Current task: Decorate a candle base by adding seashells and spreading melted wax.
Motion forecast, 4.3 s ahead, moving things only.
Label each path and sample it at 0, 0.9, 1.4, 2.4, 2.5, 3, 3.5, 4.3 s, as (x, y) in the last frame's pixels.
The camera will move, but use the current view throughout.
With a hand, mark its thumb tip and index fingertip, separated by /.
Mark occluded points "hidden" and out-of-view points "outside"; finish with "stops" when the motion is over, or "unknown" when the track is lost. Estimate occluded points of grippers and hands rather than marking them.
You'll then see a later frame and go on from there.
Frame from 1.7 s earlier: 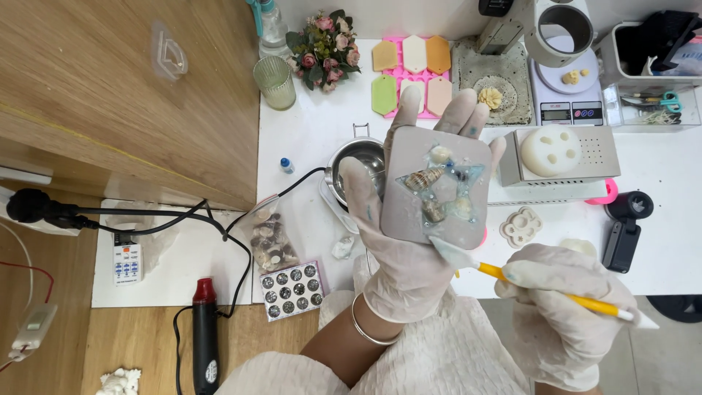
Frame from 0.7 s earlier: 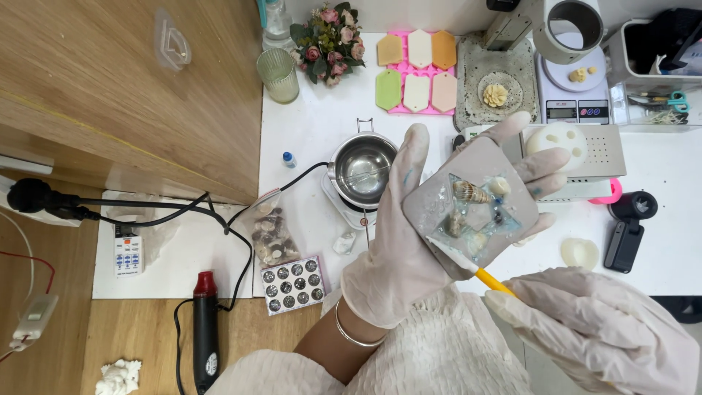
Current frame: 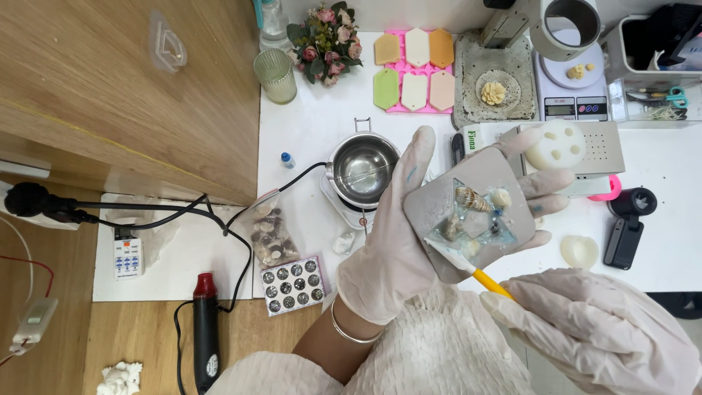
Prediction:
grey square candle mold with seashells: (469, 214) (443, 193) (435, 191) (431, 188) (440, 186) (448, 198) (439, 191) (430, 187)
yellow-handled spatula with white tips: (537, 317) (560, 275) (529, 307) (522, 325) (544, 320) (557, 298) (558, 301) (504, 274)
left hand: (424, 124)/(531, 135) (383, 136)/(442, 104) (363, 143)/(421, 89) (363, 132)/(429, 88) (382, 121)/(455, 96) (399, 130)/(479, 122) (378, 128)/(457, 109) (355, 140)/(421, 86)
right hand: (546, 355)/(512, 308) (565, 263)/(559, 267) (520, 295)/(518, 291) (513, 321)/(514, 308) (521, 315)/(524, 300) (531, 297)/(535, 270) (537, 294)/(541, 271) (511, 276)/(513, 270)

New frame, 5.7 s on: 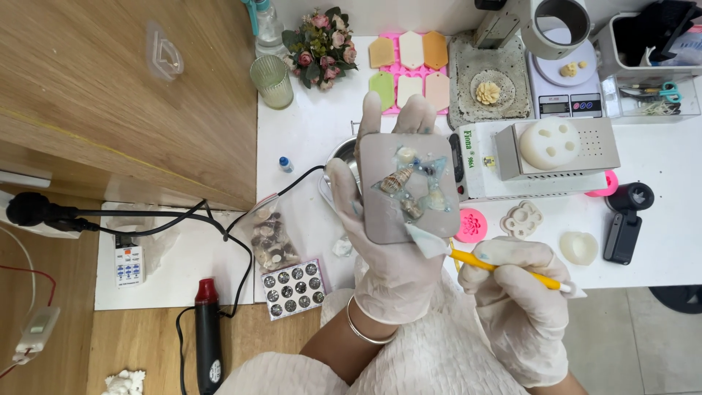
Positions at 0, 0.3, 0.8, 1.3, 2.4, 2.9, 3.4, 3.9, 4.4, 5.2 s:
grey square candle mold with seashells: (409, 188) (409, 188) (411, 187) (410, 188) (432, 203) (429, 223) (431, 223) (430, 213) stops
yellow-handled spatula with white tips: (496, 268) (508, 264) (502, 268) (517, 268) (603, 222) (595, 220) (590, 231) (568, 280) (552, 283) (551, 284)
left hand: (337, 170)/(379, 103) (326, 163)/(374, 97) (326, 160)/(379, 94) (330, 153)/(395, 91) (364, 131)/(476, 107) (405, 128)/(519, 164) (406, 130)/(516, 163) (396, 127)/(500, 135) (380, 126)/(485, 121) (376, 124)/(487, 118)
right hand: (507, 272)/(495, 262) (515, 268)/(504, 257) (514, 268)/(505, 257) (527, 267)/(520, 262) (600, 224)/(579, 211) (591, 231)/(570, 216) (592, 239)/(575, 206) (564, 300)/(548, 254) (550, 319)/(532, 273) (568, 320)/(535, 275)

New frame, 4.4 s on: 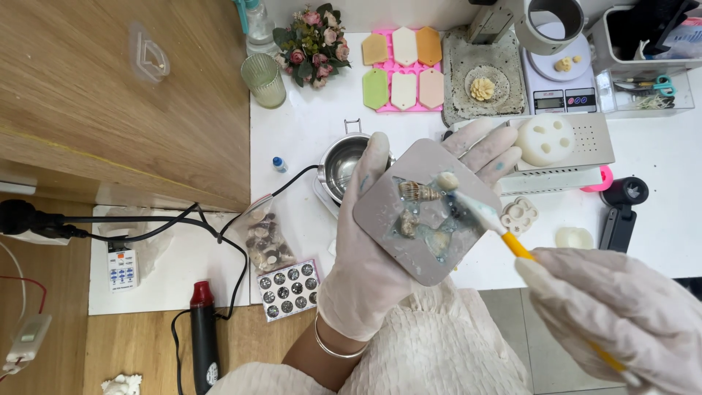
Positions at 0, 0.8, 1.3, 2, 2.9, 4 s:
yellow-handled spatula with white tips: (554, 287) (552, 287) (557, 290) (553, 295) (562, 296) (563, 202)
right hand: (551, 323)/(534, 278) (569, 324)/(536, 278) (545, 318)/(536, 280) (550, 322)/(537, 285) (550, 294)/(547, 275) (575, 201)/(565, 200)

